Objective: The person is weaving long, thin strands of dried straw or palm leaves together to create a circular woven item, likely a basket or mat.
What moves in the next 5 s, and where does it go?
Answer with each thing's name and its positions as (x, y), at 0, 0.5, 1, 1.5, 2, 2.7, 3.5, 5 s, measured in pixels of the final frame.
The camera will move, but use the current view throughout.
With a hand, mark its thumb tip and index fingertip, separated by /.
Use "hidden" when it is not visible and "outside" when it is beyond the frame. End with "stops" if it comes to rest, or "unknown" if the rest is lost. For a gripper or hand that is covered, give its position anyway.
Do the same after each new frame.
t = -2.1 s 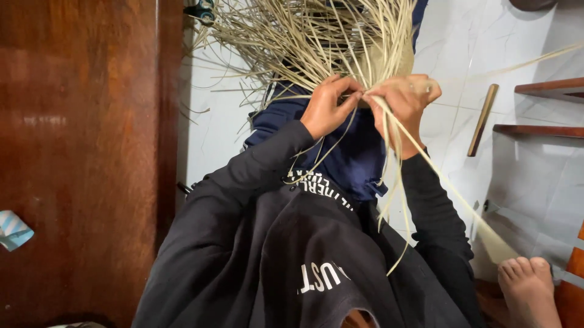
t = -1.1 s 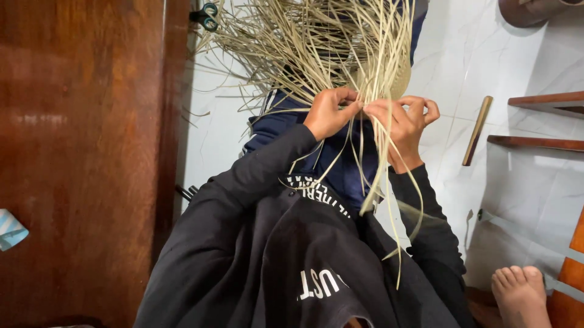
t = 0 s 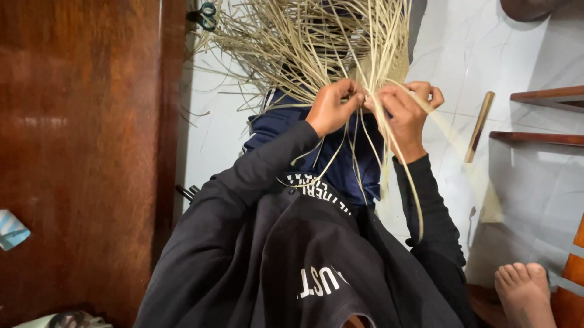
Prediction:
partly woven straw basket: (368, 55) (370, 55) (369, 56) (362, 58) (363, 54) (367, 49) (373, 44) (388, 71)
black and teal scissors: (203, 16) (203, 16) (203, 16) (203, 16) (203, 16) (203, 16) hidden outside
left hand: (360, 95)/(361, 95) (364, 96)/(366, 95) (364, 100)/(370, 97) (359, 102)/(365, 95) (362, 104)/(367, 102) (368, 107)/(380, 92) (376, 117)/(376, 109) (385, 119)/(383, 115)
right hand: (365, 95)/(373, 97) (371, 91)/(374, 95) (370, 95)/(377, 94) (367, 87)/(372, 91) (367, 91)/(374, 89) (378, 99)/(383, 91) outside outside

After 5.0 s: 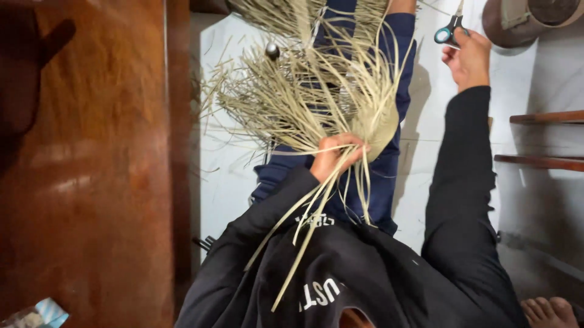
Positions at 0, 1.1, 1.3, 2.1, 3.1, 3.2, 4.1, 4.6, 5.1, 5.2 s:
partly woven straw basket: (358, 111) (358, 105) (358, 105) (345, 109) (340, 114) (338, 113) (344, 128) (339, 118) stops
black and teal scissors: (454, 26) outside hidden hidden hidden hidden hidden hidden hidden hidden
left hand: (365, 152)/(362, 149) (365, 146)/(362, 146) (366, 143)/(363, 144) (359, 134)/(339, 149) (355, 151)/(347, 140) (353, 149)/(343, 137) (360, 163)/(354, 158) (350, 158)/(350, 150) (336, 151)/(335, 150) (337, 152)/(335, 149)
right hand: (460, 29)/(457, 27) outside outside (340, 167)/(333, 148) (355, 146)/(351, 140) (351, 149)/(349, 144) (269, 215)/(276, 213) (362, 153)/(362, 171) (353, 152)/(350, 164) (356, 152)/(352, 163)

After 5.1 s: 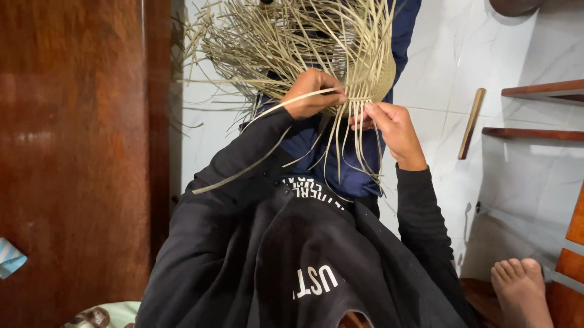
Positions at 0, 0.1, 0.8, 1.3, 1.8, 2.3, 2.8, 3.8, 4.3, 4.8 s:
right hand: (366, 102)/(359, 116) (369, 103)/(361, 116) (413, 61)/(404, 68) (412, 64)/(407, 60) (404, 80)/(400, 76) (369, 120)/(372, 94) (350, 110)/(352, 111) (356, 97)/(358, 99) (349, 95)/(356, 92) (348, 90)/(352, 89)

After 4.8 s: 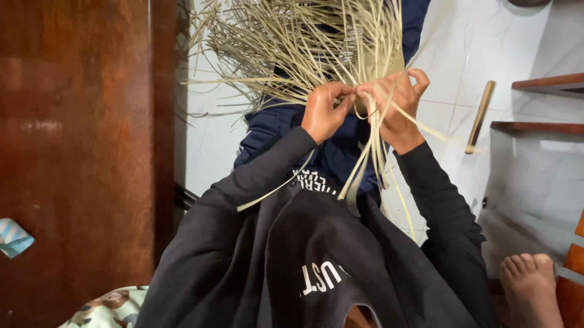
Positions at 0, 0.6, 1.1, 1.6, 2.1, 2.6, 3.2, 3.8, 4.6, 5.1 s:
left hand: (351, 95)/(352, 92) (353, 97)/(351, 93) (353, 97)/(348, 99) (355, 95)/(352, 93) (355, 96)/(358, 90) (353, 96)/(359, 91) (359, 95)/(361, 94) (359, 91)/(361, 91) (371, 77)/(355, 88) outside/(331, 21)
right hand: (356, 87)/(360, 87) (355, 91)/(360, 93) (356, 100)/(359, 104) (360, 89)/(366, 97) (357, 86)/(367, 87) (361, 83)/(366, 88) (360, 84)/(369, 88) (364, 81)/(365, 82) (328, 148)/(334, 128) (434, 214)/(432, 208)

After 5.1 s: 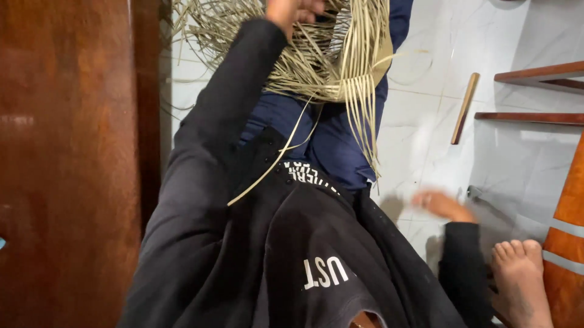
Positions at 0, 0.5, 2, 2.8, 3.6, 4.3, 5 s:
partly woven straw basket: (351, 53) (336, 50) (345, 48) (346, 43) (348, 40) (354, 44) (347, 47)
left hand: outside/(323, 9) (360, 74)/(343, 91) (355, 68)/(331, 92) (362, 73)/(341, 94) (362, 79)/(353, 78) (345, 95)/(347, 74) (328, 86)/(326, 87)
right hand: (420, 204)/(418, 199) outside (372, 100)/(367, 96) (345, 127)/(355, 115) (320, 105)/(321, 100) (380, 78)/(369, 93) (367, 86)/(358, 90)

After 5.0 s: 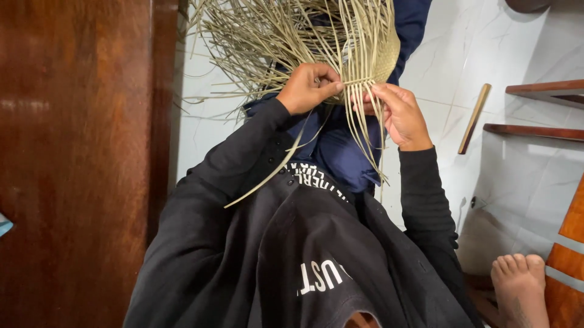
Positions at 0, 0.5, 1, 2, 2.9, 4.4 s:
left hand: (339, 87)/(336, 88) (339, 88)/(341, 84) (339, 86)/(339, 87) (340, 83)/(337, 79) (344, 84)/(348, 82) (350, 84)/(343, 90)
right hand: (378, 88)/(368, 93) (377, 86)/(368, 97) (350, 84)/(348, 83) (344, 75)/(345, 76) (349, 77)/(350, 75) (350, 86)/(356, 94)

